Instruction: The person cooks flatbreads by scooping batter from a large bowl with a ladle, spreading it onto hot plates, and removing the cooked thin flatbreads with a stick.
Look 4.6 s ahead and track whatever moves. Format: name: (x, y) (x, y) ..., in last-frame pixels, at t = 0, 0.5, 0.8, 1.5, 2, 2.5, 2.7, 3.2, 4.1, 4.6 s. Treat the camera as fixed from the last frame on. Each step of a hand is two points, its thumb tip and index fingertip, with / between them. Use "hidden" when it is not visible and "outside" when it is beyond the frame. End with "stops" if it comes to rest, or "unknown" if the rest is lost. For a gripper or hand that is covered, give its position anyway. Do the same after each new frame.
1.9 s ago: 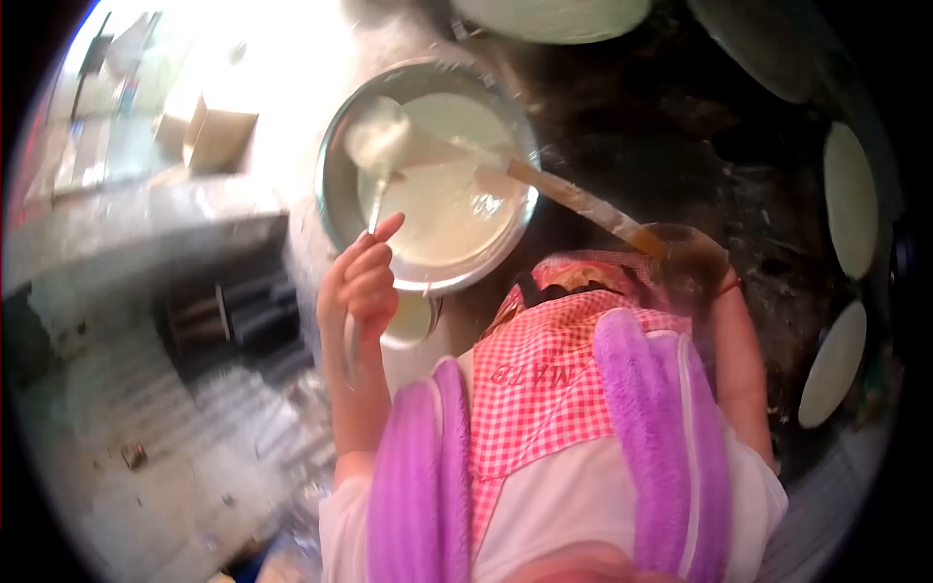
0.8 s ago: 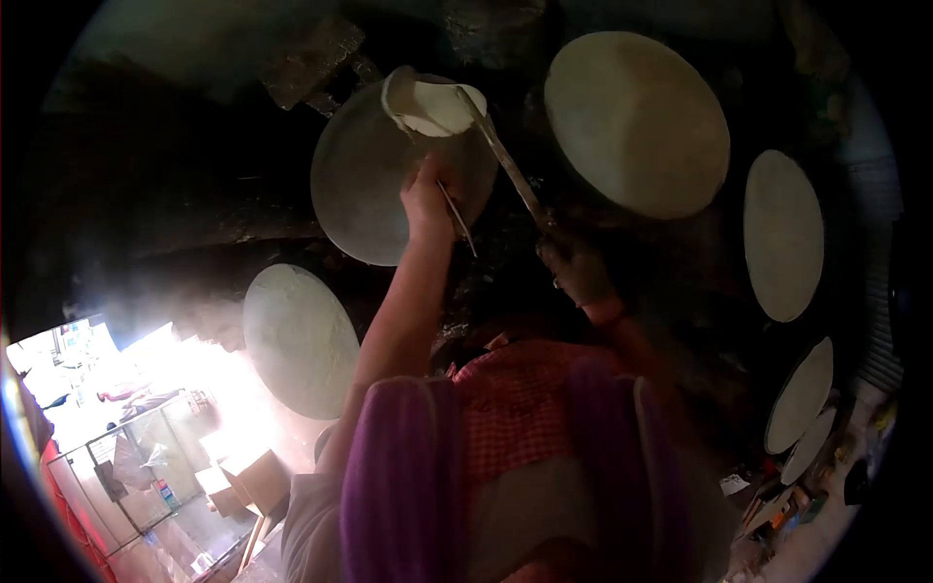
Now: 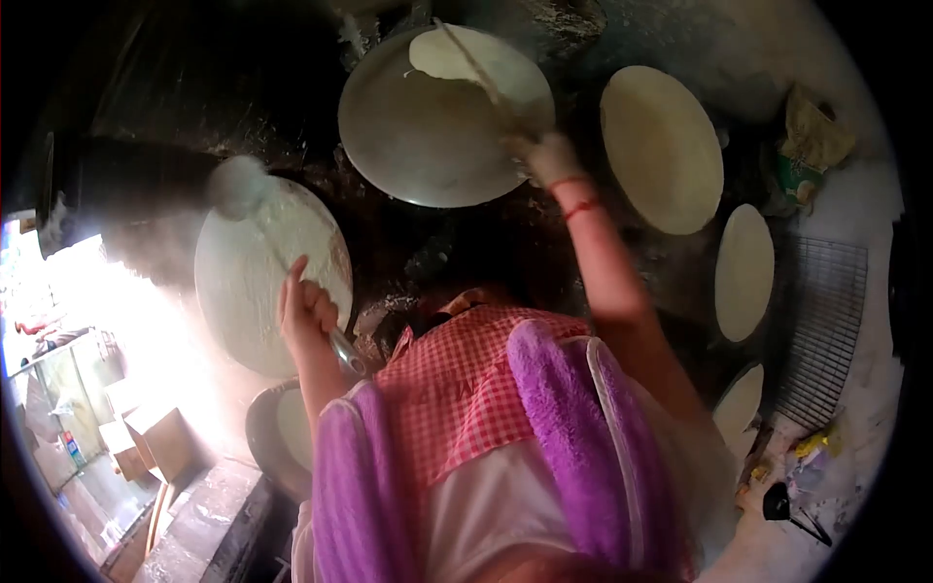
metal ladle: (273, 245) (215, 322) (227, 322) (246, 361) (233, 312) (332, 194) (357, 195) (477, 230) (300, 400) (342, 353)
long flat wooden stick: (484, 82) (513, 111) (484, 98) (447, 110) (450, 101) (493, 83) (435, 130) (577, 190) (527, 149) (541, 118)
left hand: (290, 278)/(304, 260) (266, 343)/(266, 321) (277, 337)/(277, 315) (315, 368)/(308, 344) (293, 330)/(292, 307) (353, 251)/(328, 224) (380, 248)/(354, 220) (471, 287)/(461, 254) (344, 417)/(335, 393) (392, 389)/(382, 360)
right hand: (508, 145)/(512, 135) (523, 146)/(522, 134) (526, 152)/(523, 138) (515, 139)/(500, 125) (535, 113)/(520, 96) (542, 122)/(528, 108) (509, 152)/(496, 139) (552, 260)/(552, 254) (561, 207)/(556, 219) (564, 174)/(560, 193)

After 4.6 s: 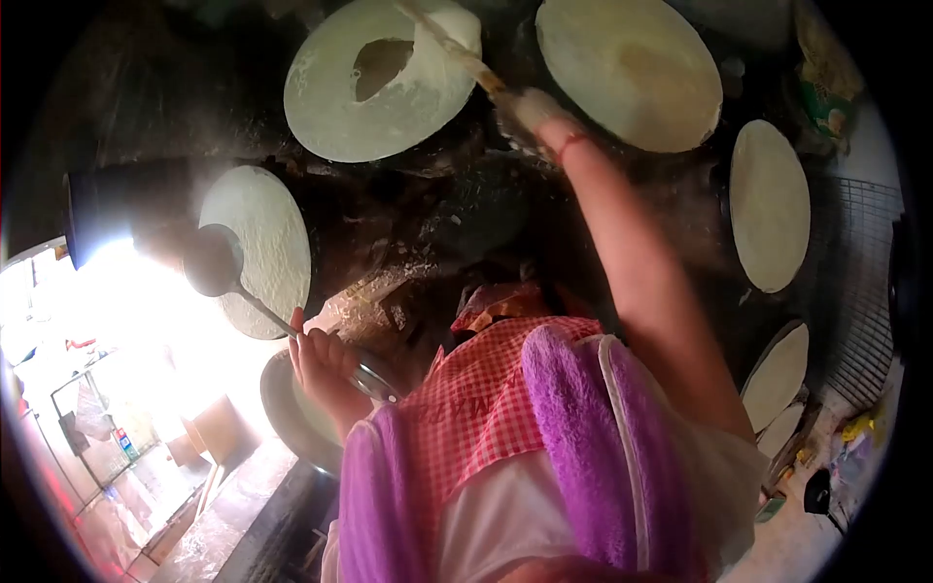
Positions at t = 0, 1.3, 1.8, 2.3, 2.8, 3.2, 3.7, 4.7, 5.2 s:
metal ladle: (257, 303) (292, 181) (350, 165) (199, 237) (245, 272) (476, 268) (799, 398) (824, 311) (797, 312)
long flat wooden stick: (456, 51) (396, 100) (384, 127) (324, 78) (419, 103) (681, 274) (743, 456) (796, 340) (836, 366)
thin round cooked flatbread: (774, 379) (774, 379) (774, 379) (774, 379) (774, 379) (774, 379) (774, 379) (788, 398) (806, 404)
left hand: (300, 335)/(300, 310) (305, 205)/(315, 190) (343, 170)/(355, 157) (200, 280)/(220, 241) (235, 306)/(258, 283) (429, 296)/(473, 292) (784, 417)/(785, 407) (819, 317)/(815, 316) (794, 310)/(788, 320)
right hand: (497, 102)/(504, 124) (466, 144)/(460, 135) (457, 175)/(445, 167) (365, 118)/(367, 103) (474, 161)/(483, 145) (641, 355)/(652, 327) (707, 458)/(712, 453) (749, 403)/(765, 400) (796, 420)/(803, 414)

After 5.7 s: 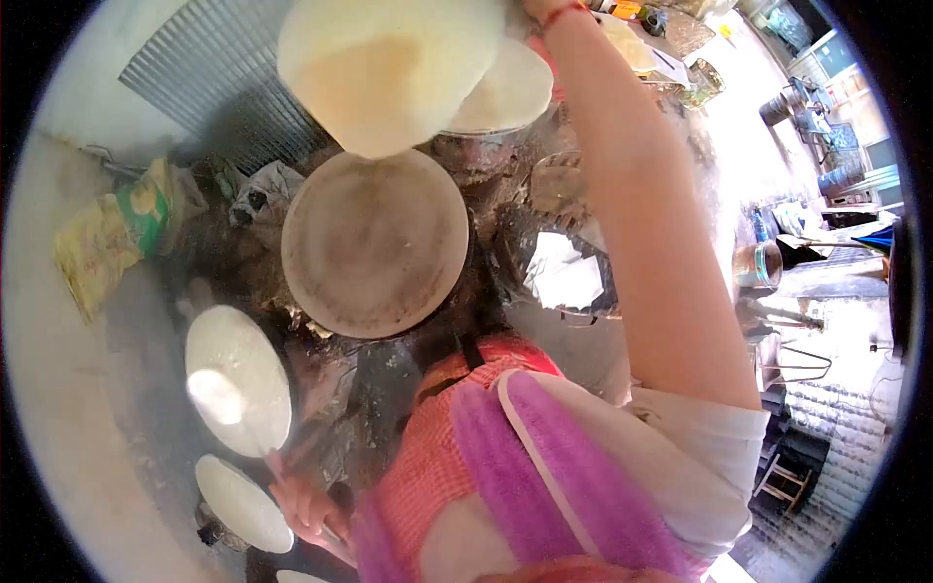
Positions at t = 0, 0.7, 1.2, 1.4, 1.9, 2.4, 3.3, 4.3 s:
metal ladle: (252, 437) (242, 334) (294, 335) (304, 401) outside (581, 575) outside outside
long flat wooden stick: (411, 141) (587, 68) (473, 101) (404, 195) (419, 548) outside outside outside
thin round cooked flatbread: (405, 154) (483, 93) stops

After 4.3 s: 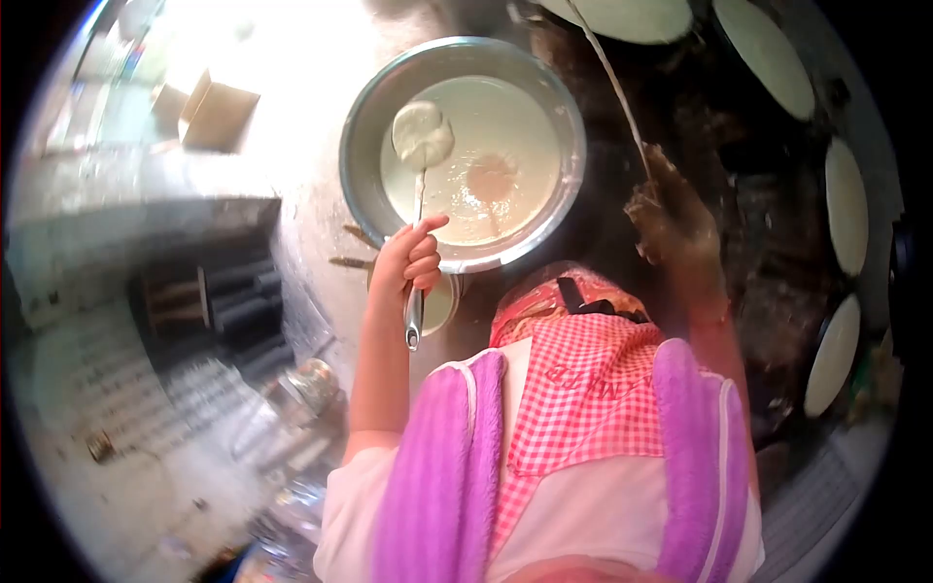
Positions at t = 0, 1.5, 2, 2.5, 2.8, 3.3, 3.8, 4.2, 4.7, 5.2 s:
metal ladle: (418, 201) (751, 535) (729, 507) (790, 474) (753, 503) (726, 555) (813, 423) (817, 422) (819, 442) (824, 427)
long flat wooden stick: (617, 90) (630, 565) (698, 506) (707, 511) (714, 505) (704, 505) (726, 497) (735, 492) (713, 509) (730, 500)
left hand: (423, 227)/(443, 226) (761, 529)/(744, 537) (728, 512)/(719, 509) (786, 472)/(779, 473) (756, 493)/(750, 493) (733, 540)/(724, 544) (806, 417)/(806, 417) (808, 418)/(809, 419) (804, 440)/(808, 438) (806, 428)/(810, 423)
right hand: (651, 207)/(648, 162) (633, 555)/(630, 554) (691, 482)/(686, 491) (703, 494)/(696, 493) (711, 484)/(702, 487) (710, 480)/(699, 480) (721, 478)/(712, 484) (724, 475)/(716, 479) (700, 503)/(697, 503) (716, 495)/(713, 492)

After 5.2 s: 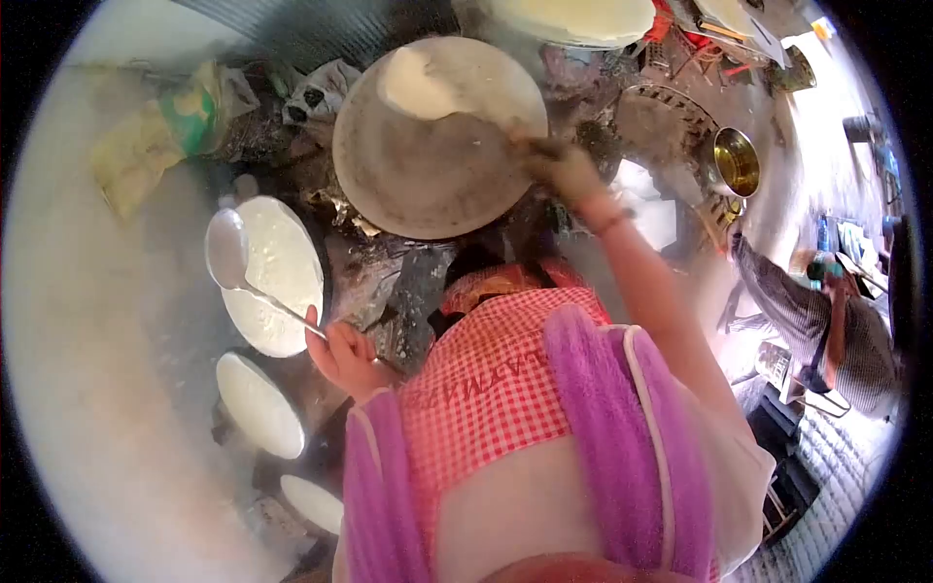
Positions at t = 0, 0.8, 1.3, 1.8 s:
metal ladle: (274, 302) (265, 345) (262, 354) (249, 335)
long flat wooden stick: (481, 105) (490, 98) (447, 103) (392, 149)
left hand: (332, 326)/(313, 306) (312, 356)/(295, 342) (306, 361)/(289, 346) (287, 342)/(272, 328)
right hand: (523, 162)/(520, 149) (531, 170)/(530, 146) (505, 119)/(496, 100) (496, 155)/(485, 140)

